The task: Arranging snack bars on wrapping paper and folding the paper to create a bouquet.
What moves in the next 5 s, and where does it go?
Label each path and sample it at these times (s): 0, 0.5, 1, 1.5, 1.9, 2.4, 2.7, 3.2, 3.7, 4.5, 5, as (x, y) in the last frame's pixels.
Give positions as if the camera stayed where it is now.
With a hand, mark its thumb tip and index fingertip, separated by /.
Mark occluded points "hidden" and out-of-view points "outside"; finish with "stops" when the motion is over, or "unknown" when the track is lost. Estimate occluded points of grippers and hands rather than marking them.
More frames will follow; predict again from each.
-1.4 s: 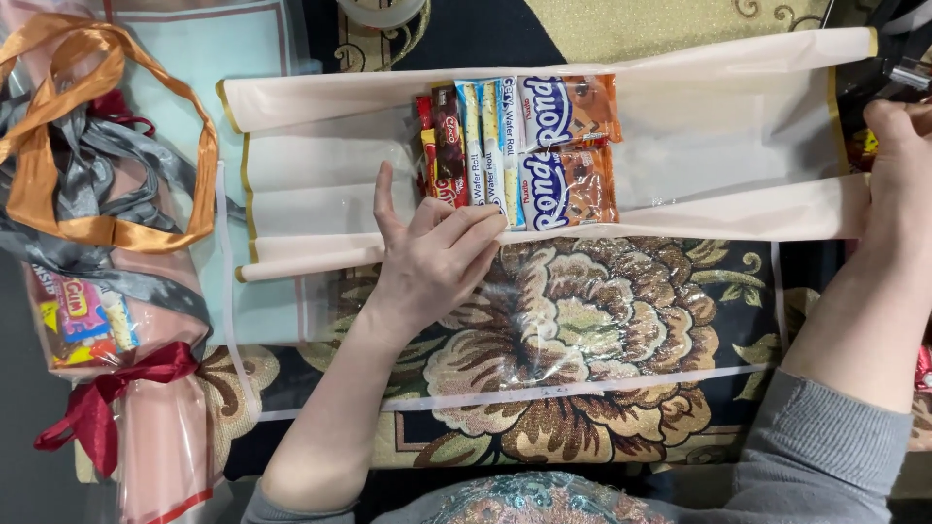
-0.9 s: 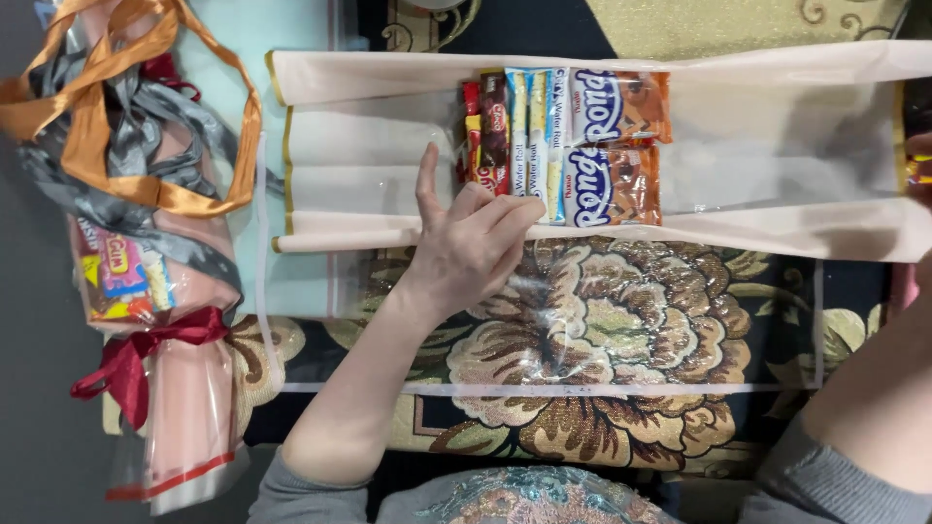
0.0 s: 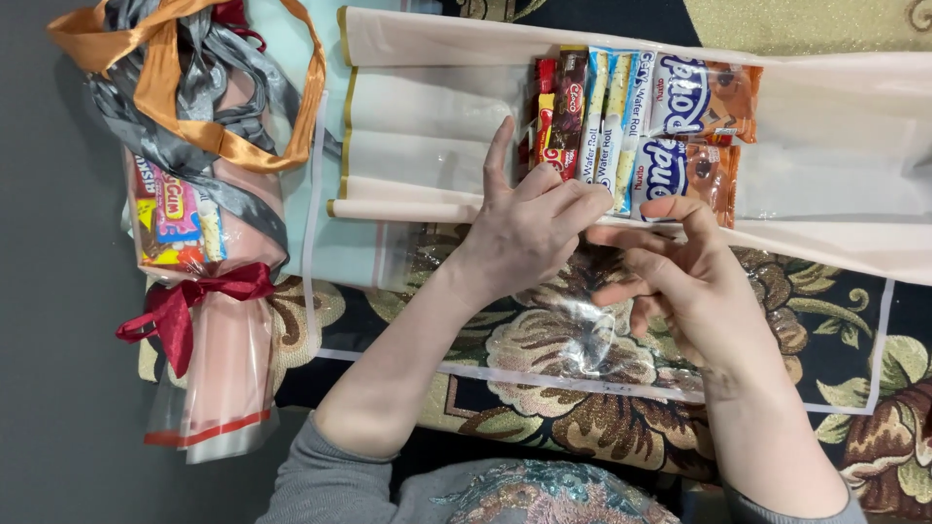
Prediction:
clear cellophane sheet with pale border: (597, 298) (597, 298) (597, 298) (597, 298) (597, 298) (597, 298) (597, 298) (597, 298) (608, 289) (679, 248) (621, 121)
pale pink wrapping paper with gold trim: (655, 141) (655, 141) (658, 142) (658, 142) (660, 142) (667, 140) (682, 141) stops
left hand: (569, 198)/(598, 202) (588, 206)/(604, 207) (584, 215)/(599, 212) (613, 210)/(599, 208) (609, 235)/(610, 196) (618, 232)/(622, 195) (632, 267)/(641, 178) (632, 434)/(671, 345) (672, 387)/(657, 375) (598, 184)/(646, 175) unknown
right hand: (631, 258)/(646, 221) (640, 244)/(649, 216) (639, 248)/(651, 221) (638, 249)/(652, 224) (653, 245)/(647, 240) (682, 235)/(675, 229) (803, 101)/(798, 93) (621, 290)/(625, 155) (652, 224)/(595, 186) unknown

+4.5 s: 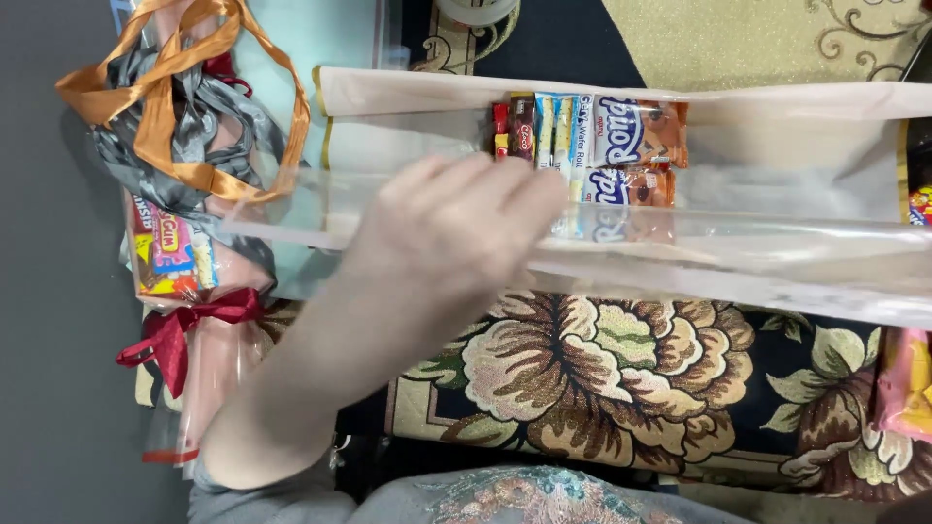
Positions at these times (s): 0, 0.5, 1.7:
clear cellophane sheet with pale border: (597, 255) (577, 143) (608, 162)

